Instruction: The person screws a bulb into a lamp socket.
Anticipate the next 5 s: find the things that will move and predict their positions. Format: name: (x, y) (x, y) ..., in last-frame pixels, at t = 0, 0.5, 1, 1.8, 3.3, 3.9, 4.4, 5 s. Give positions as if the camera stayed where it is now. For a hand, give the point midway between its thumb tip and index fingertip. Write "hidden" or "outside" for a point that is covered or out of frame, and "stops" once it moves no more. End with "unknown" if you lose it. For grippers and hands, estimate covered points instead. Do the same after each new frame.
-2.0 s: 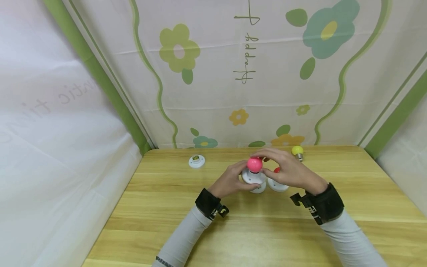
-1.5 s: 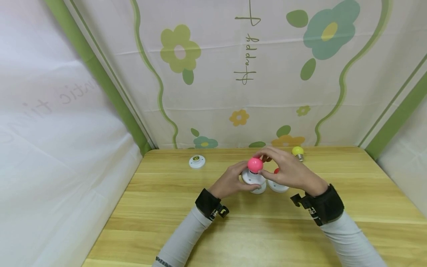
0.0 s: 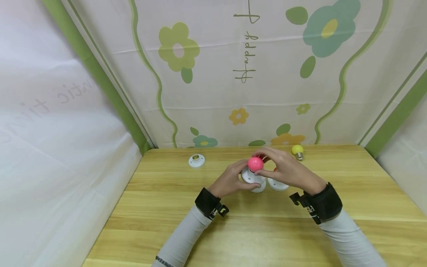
pink light bulb: (256, 165) (255, 164) (254, 165) (255, 166) (255, 161) (253, 163) (249, 163) (232, 168)
white lamp socket: (252, 177) (252, 176) (252, 177) (253, 179) (250, 174) (248, 174) (245, 174) (233, 178)
left hand: (261, 176) (260, 176) (261, 177) (260, 178) (260, 173) (254, 167) (251, 166) (234, 170)
right hand: (255, 167) (256, 166) (255, 168) (253, 168) (253, 165) (252, 168) (254, 165) (266, 159)

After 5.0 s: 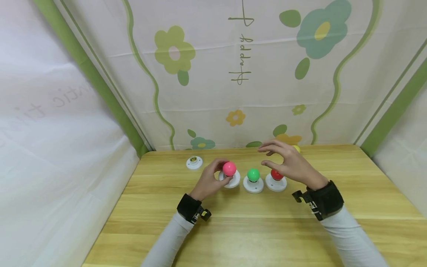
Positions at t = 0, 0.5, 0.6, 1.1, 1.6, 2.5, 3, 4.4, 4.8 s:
left hand: (231, 171) (229, 177) (229, 178) (231, 180) (232, 178) (210, 159) (200, 158) (197, 163) (199, 163)
right hand: (262, 159) (268, 161) (269, 161) (270, 162) (272, 161) (285, 149) (292, 147) (296, 151) (296, 150)

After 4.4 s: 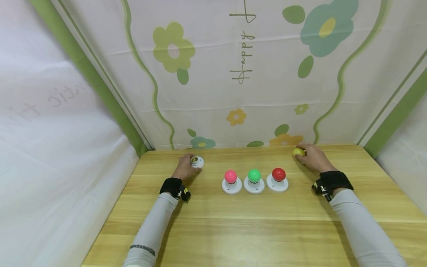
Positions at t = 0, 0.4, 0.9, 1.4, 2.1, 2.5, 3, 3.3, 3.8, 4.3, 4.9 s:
yellow light bulb: (299, 153) (298, 152) (295, 150) (289, 148) (280, 146) (275, 147) (270, 150) (266, 152) (259, 153) (249, 158) (246, 162)
white lamp socket: (197, 162) (198, 161) (202, 160) (205, 159) (208, 160) (211, 161) (217, 163) (223, 166) (235, 171) (243, 176) (244, 177)
left hand: (197, 163) (199, 163) (203, 161) (208, 160) (211, 160) (215, 161) (222, 164) (229, 166) (242, 171) (251, 175) (253, 174)
right hand: (298, 152) (298, 151) (293, 149) (288, 149) (277, 147) (273, 148) (267, 152) (264, 153) (258, 154) (250, 158) (248, 162)

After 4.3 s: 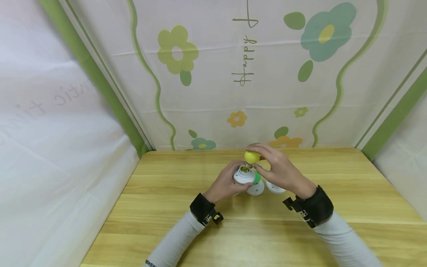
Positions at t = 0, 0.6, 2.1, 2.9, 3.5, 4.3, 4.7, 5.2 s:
right hand: (251, 159) (249, 162) (249, 164) stops

